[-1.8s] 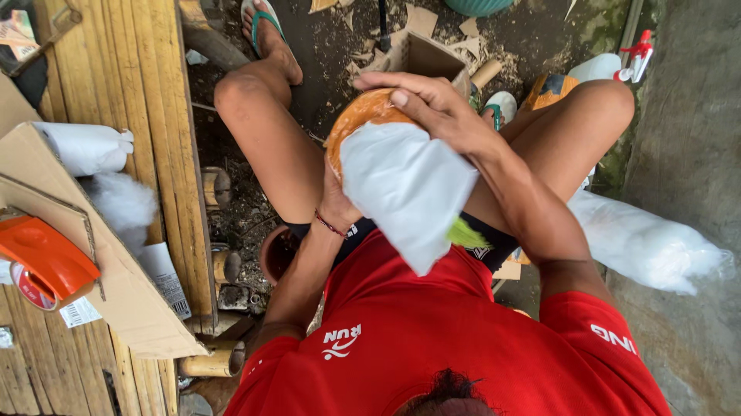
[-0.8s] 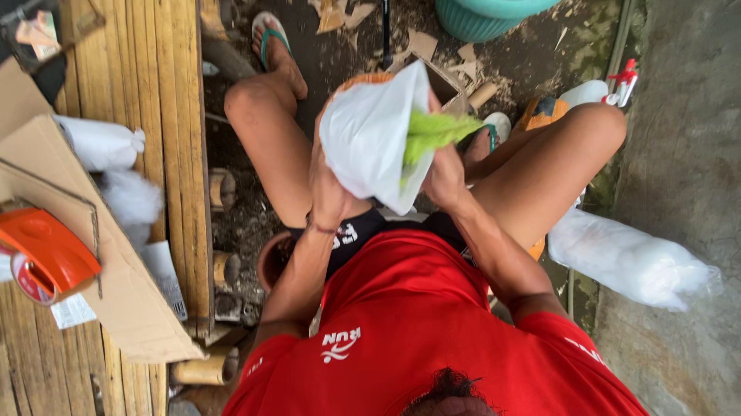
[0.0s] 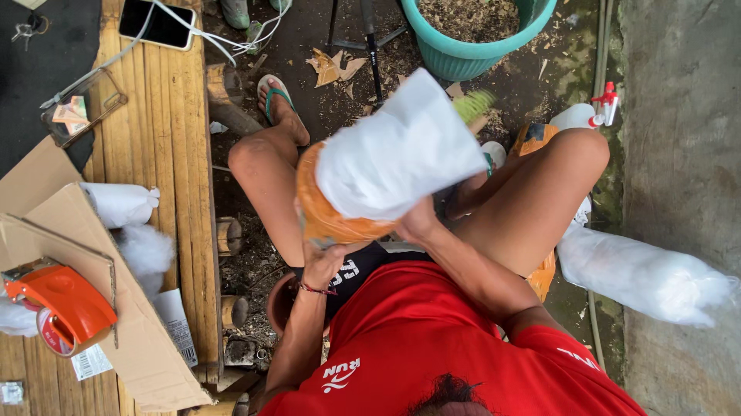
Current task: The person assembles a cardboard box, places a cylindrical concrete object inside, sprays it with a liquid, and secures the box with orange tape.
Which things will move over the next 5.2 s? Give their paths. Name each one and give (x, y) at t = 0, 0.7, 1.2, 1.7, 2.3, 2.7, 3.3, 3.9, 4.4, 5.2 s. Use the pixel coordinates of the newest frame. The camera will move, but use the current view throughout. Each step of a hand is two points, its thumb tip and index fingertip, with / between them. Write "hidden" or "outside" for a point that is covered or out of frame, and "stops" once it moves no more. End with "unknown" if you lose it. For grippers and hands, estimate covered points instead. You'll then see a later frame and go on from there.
paper-wrapped plant in gray pot with orange tape: (365, 179) (347, 157) (358, 155) (362, 116) (388, 135) (396, 124) (421, 91) (398, 145) (386, 126) (412, 113)
narrow cardboard box: (421, 130) (451, 141) (445, 142) (434, 144) (428, 158) (422, 164) (414, 171) hidden hidden hidden
left hand: (346, 246)/(324, 193) (348, 210)/(306, 136) (355, 210)/(330, 126) (374, 155)/(327, 73) (394, 175)/(384, 98) (394, 173)/(356, 90) unknown
right hand: (401, 176)/(382, 158) (437, 177)/(444, 142) (412, 133)/(400, 124) (405, 170)/(415, 129) (373, 187)/(441, 130) (380, 177)/(454, 122) (437, 94)/(412, 97) (407, 179)/(432, 93) (413, 172)/(426, 92) (425, 169)/(462, 75)

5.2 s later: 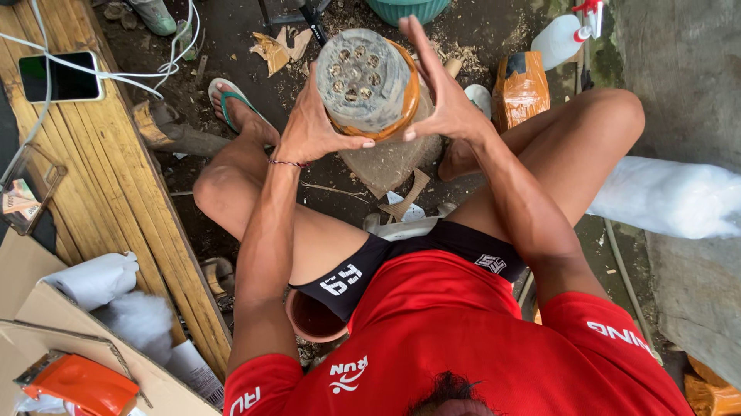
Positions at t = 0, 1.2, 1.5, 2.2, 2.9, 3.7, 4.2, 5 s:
left hand: (373, 144)/(333, 54) (380, 140)/(329, 39) (381, 147)/(327, 39) (375, 150)/(327, 60) (365, 152)/(311, 66) (372, 152)/(320, 62) (374, 153)/(317, 62) (329, 162)/(293, 94)
right hand: (398, 146)/(413, 24) (426, 100)/(418, 18) (429, 94)/(420, 25) (424, 75)/(415, 33) (462, 56)/(445, 23) (417, 99)/(421, 52) (419, 99)/(422, 54) (574, 42)/(627, 5)

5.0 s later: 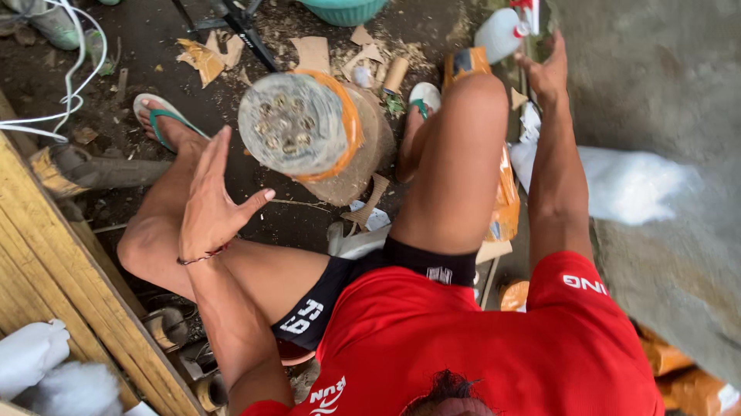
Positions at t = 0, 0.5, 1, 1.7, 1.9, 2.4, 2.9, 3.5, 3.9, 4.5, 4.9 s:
white spray bottle with red nozzle: (502, 32) (492, 14) outside (449, 94) (451, 97) (450, 108) (435, 109) (448, 111) stops
left hand: (273, 192)/(224, 125) (270, 145)/(227, 78) (260, 160)/(217, 94) (249, 177)/(206, 112) (248, 178)/(205, 114) (253, 182)/(210, 115) (269, 194)/(218, 111) (273, 193)/(230, 114) (272, 192)/(232, 118) (270, 193)/(233, 122) (269, 193)/(235, 126)
right hand: (509, 44)/(554, 7) outside outside (356, 94)/(422, 80) (348, 95)/(420, 75) (340, 106)/(420, 90) (327, 108)/(402, 84) (334, 111)/(410, 82) (321, 110)/(333, 50) (320, 105)/(340, 42) (317, 107)/(334, 47)

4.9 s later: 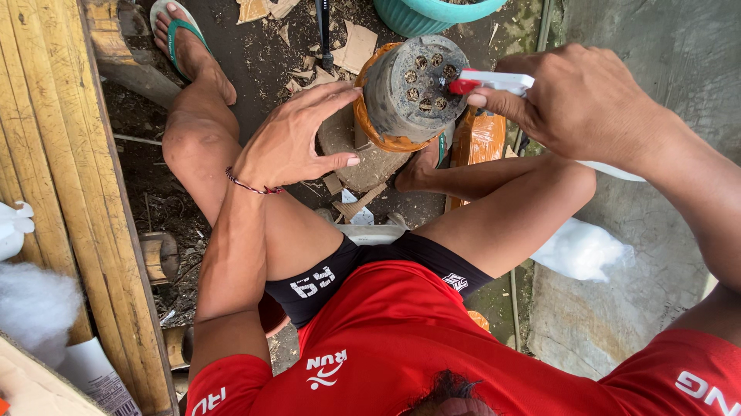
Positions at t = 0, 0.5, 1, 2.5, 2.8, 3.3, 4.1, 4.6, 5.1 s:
white spray bottle with red nozzle: (581, 150) (579, 149) (630, 106) (545, 153) (541, 149) (573, 166) (573, 166) (570, 140) (697, 126)
left hand: (355, 160)/(354, 89) (350, 160)/(349, 87) (343, 151)/(339, 83) (350, 138)/(344, 82) (349, 128)/(342, 70) (299, 126)/(271, 78) (316, 150)/(312, 130) (372, 132)/(344, 68) (425, 148)/(400, 38)
right hand: (477, 105)/(495, 65) (506, 110)/(521, 75) (717, 97)/(707, 80) (546, 143)/(541, 152) (536, 138)/(538, 141) (583, 170)/(591, 157) (532, 161)/(575, 158) (560, 117)/(557, 114) (711, 74)/(669, 50)

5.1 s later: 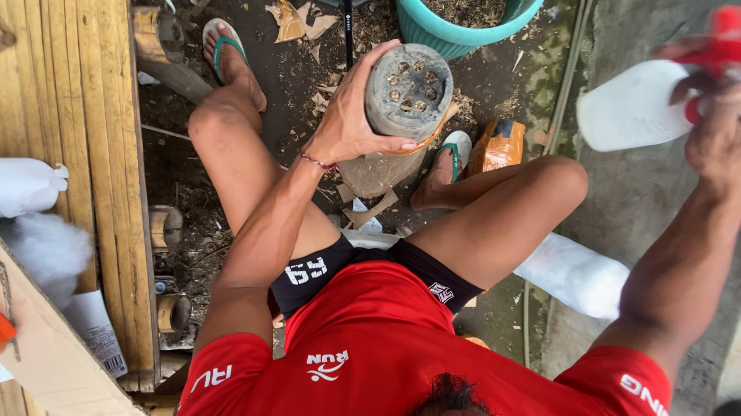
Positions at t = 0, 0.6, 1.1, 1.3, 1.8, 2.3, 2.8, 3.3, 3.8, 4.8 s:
paper-wrapped plant in gray pot with orange tape: (409, 95) (399, 91) (401, 92) (402, 92) (402, 91) (403, 92) (403, 92) (406, 93) (404, 99) (390, 123)
white spray bottle with red nozzle: (646, 104) (293, 162) (309, 179) (325, 177) (338, 181) (345, 184) (331, 176) (424, 158) (588, 126) (613, 208)
left hand: (413, 149)/(390, 39) (408, 140)/(384, 36) (408, 142)/(386, 38) (409, 140)/(386, 37) (410, 142)/(387, 39) (410, 142)/(387, 38) (410, 143)/(384, 39) (411, 145)/(386, 41) (403, 164)/(377, 48) (367, 147)/(341, 78)
right hand: (725, 81)/(681, 58) (402, 95)/(441, 113) (397, 95)/(447, 111) (394, 100)/(433, 101) (393, 101)/(426, 99) (397, 103)/(436, 108) (430, 100)/(446, 83) (576, 62)/(555, 59) (683, 100)/(681, 82) (615, 195)/(614, 200)

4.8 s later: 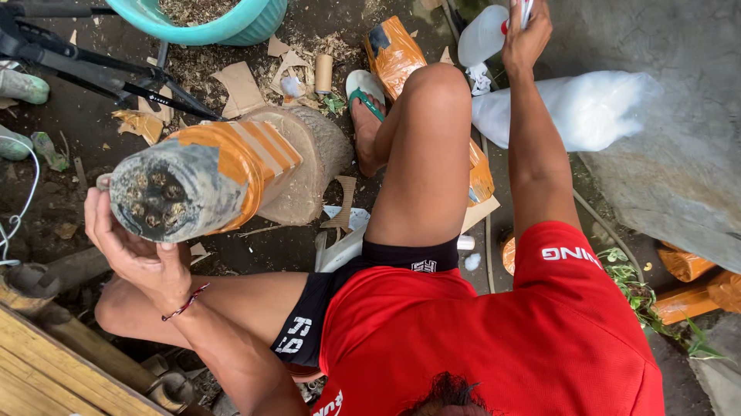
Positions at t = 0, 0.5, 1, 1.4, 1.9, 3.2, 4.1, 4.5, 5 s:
paper-wrapped plant in gray pot with orange tape: (185, 185) (184, 184) (185, 159) (182, 152) (179, 153) (185, 145) (169, 130) stops
white spray bottle with red nozzle: (486, 35) (493, 22) (455, 27) (456, 57) stops
left hand: (172, 235)/(104, 195) (171, 234)/(109, 194) (199, 214)/(114, 173) (225, 215)/(118, 172) (233, 217)/(111, 173) (206, 215)/(134, 175) outside outside outside
right hand: outside outside (478, 9)/outside outside (280, 93)/(257, 48) (237, 152)/(219, 109) (261, 85)/(250, 59) (283, 95)/(271, 78) (287, 104)/(275, 91)

